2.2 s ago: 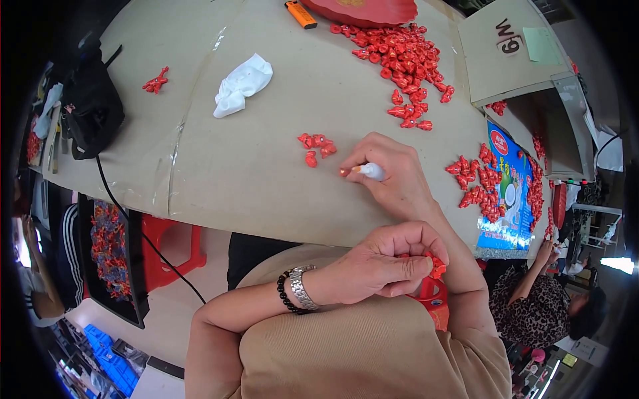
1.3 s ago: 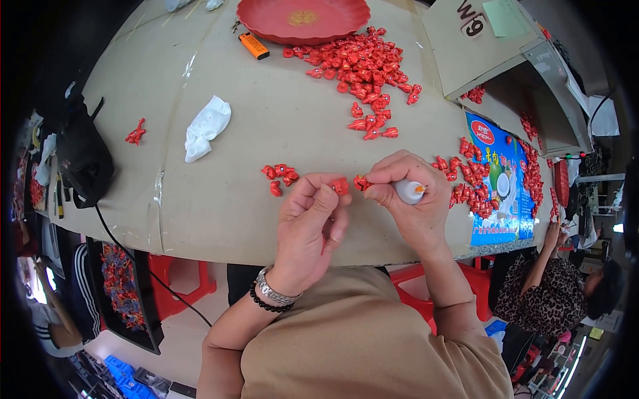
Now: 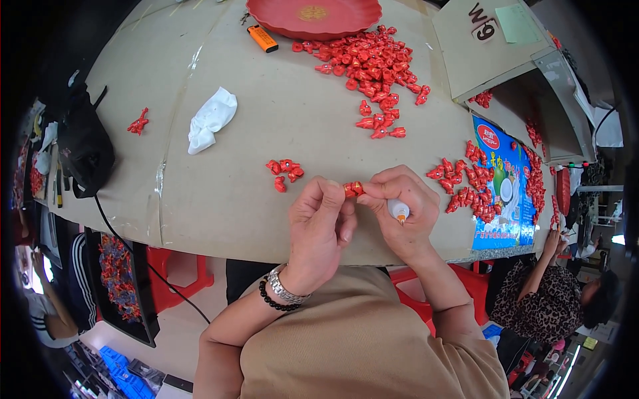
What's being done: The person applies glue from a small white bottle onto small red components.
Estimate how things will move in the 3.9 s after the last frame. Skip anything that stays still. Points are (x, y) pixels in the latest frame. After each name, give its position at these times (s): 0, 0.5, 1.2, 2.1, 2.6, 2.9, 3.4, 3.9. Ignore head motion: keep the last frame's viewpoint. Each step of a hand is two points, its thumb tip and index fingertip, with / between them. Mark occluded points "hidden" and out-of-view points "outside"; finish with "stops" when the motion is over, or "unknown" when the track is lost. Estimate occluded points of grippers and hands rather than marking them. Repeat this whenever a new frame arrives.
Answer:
small white glue bottle: (398, 209) (399, 208) (400, 204) (402, 186) (391, 201) (413, 200) (414, 186) (415, 185)
small rounded red plastic piece: (357, 189) (357, 190) (359, 194) (359, 183) (354, 194) (374, 195) (376, 186) (377, 185)
left hand: (332, 180)/(342, 201) (329, 179)/(341, 201) (340, 191)/(342, 206) (342, 183)/(347, 178) (341, 195)/(343, 196) (358, 200)/(349, 202) (363, 195)/(347, 199) (362, 195)/(347, 199)
right hand: (360, 195)/(371, 186) (360, 198)/(372, 187) (360, 202)/(372, 194) (365, 188)/(369, 182) (355, 201)/(367, 192) (374, 201)/(388, 195) (380, 187)/(392, 185) (382, 188)/(393, 184)

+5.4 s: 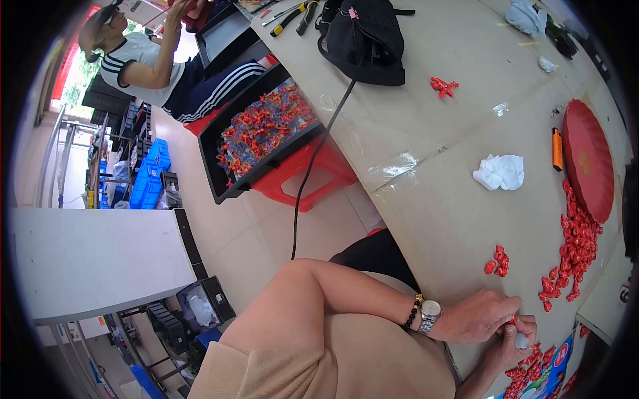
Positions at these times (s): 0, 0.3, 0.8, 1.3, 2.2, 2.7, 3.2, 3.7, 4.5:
small white glue bottle: (522, 341) (521, 341) (520, 341) (519, 338) (525, 330) (525, 330) (524, 330) (524, 327) (516, 338)
right hand: (510, 323)/(514, 326) (510, 323)/(513, 326) (509, 322)/(512, 327) (508, 320)/(511, 324) (511, 314)/(516, 311) (513, 312)/(518, 308) (511, 314)/(518, 311) (510, 312)/(518, 309) (504, 321)/(509, 324)

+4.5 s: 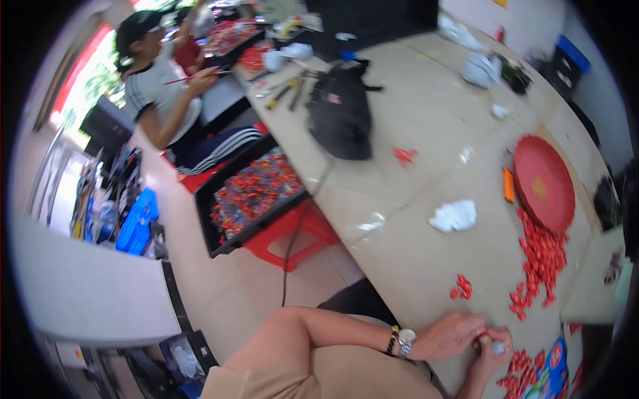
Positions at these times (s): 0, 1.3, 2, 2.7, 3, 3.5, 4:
small white glue bottle: (498, 347) (497, 345) (494, 347) (517, 352) (538, 368) (527, 358) (511, 332)
red cone-shaped plastic piece: hidden (479, 326) (475, 331) (505, 325) (533, 347) hidden hidden
small rounded red plastic piece: hidden (486, 328) (481, 332) (509, 331) (535, 352) hidden hidden
left hand: (479, 331)/(474, 329) (475, 329)/(482, 320) (470, 331)/(477, 326) (475, 328)/(485, 303) (473, 324)/(485, 317) (476, 312)/(486, 317) (477, 319)/(484, 306)
right hand: (483, 335)/(488, 337) (482, 332)/(492, 326) (475, 335)/(484, 331) (503, 337)/(511, 334) (534, 355)/(538, 353) (518, 353)/(538, 340) (503, 333)/(516, 316)

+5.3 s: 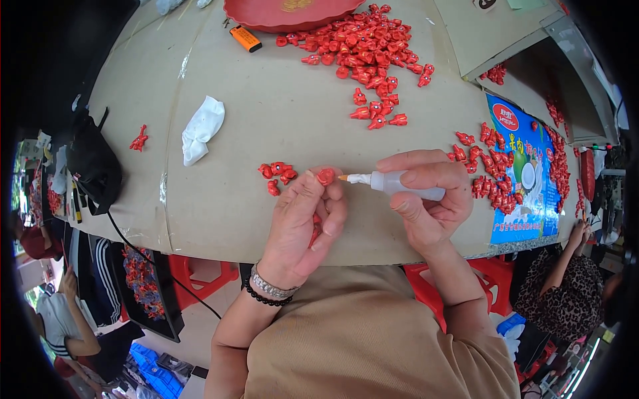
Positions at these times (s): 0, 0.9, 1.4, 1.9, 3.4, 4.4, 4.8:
small white glue bottle: (404, 185) (401, 182) (403, 179) (407, 179) (408, 175) (410, 169) (405, 171)
left hand: (308, 171)/(336, 178) (309, 173)/(335, 181) (312, 170)/(334, 179) (317, 175)/(326, 167) (313, 174)/(329, 170) (309, 174)/(337, 176) (309, 171)/(335, 183)
right hand: (392, 204)/(410, 177) (387, 197)/(403, 172) (389, 194)/(406, 171) (398, 194)/(416, 170) (404, 184)/(422, 166) (413, 172)/(423, 154) (403, 172)/(420, 156)

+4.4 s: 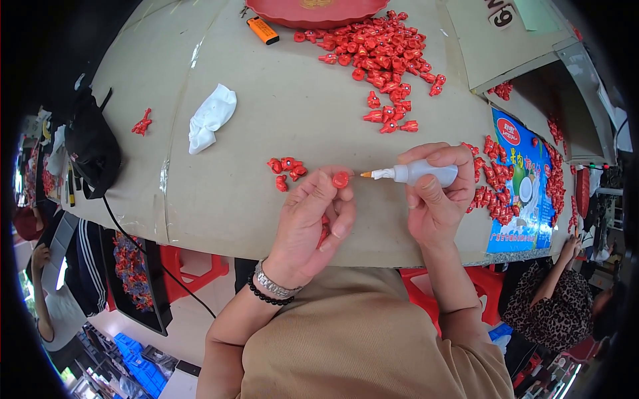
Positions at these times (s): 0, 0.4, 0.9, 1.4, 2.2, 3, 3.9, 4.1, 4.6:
small white glue bottle: (421, 175) (417, 176) (418, 177) (413, 179) (415, 177) (412, 182) (451, 153) (459, 142) (453, 125)
red cone-shaped plastic piece: (340, 180) (336, 178) (338, 180) (345, 183) (343, 184) (340, 180) (338, 181) (341, 180) (352, 191)
left hand: (320, 172)/(348, 176) (320, 169)/(345, 182) (319, 172)/(347, 184) (325, 171)/(350, 183) (324, 173)/(351, 187) (320, 172)/(349, 179) (320, 172)/(348, 180) (323, 172)/(349, 178) (336, 181)/(358, 186)
right hand: (426, 177)/(435, 161) (415, 176)/(432, 163) (416, 177)/(431, 163) (415, 183)/(424, 164) (418, 180)/(428, 163) (415, 187)/(424, 167) (452, 160)/(458, 138) (456, 149)/(457, 119) (429, 130)/(446, 108)

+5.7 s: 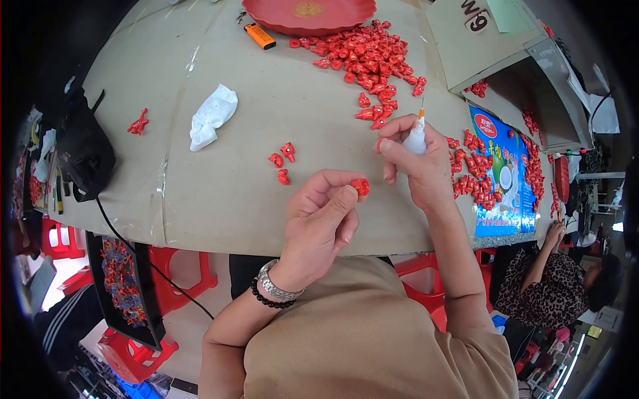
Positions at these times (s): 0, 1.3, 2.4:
small white glue bottle: (415, 140) (401, 169) (388, 181)
red cone-shaped plastic piece: (359, 187) (349, 171) (343, 181)
small rounded red plastic piece: (378, 147) (361, 167) (351, 180)
left hand: (352, 187)/(361, 181) (345, 175)/(344, 170) (344, 186)/(341, 183)
right hand: (383, 142)/(384, 134) (365, 171)/(376, 170) (352, 192)/(364, 182)

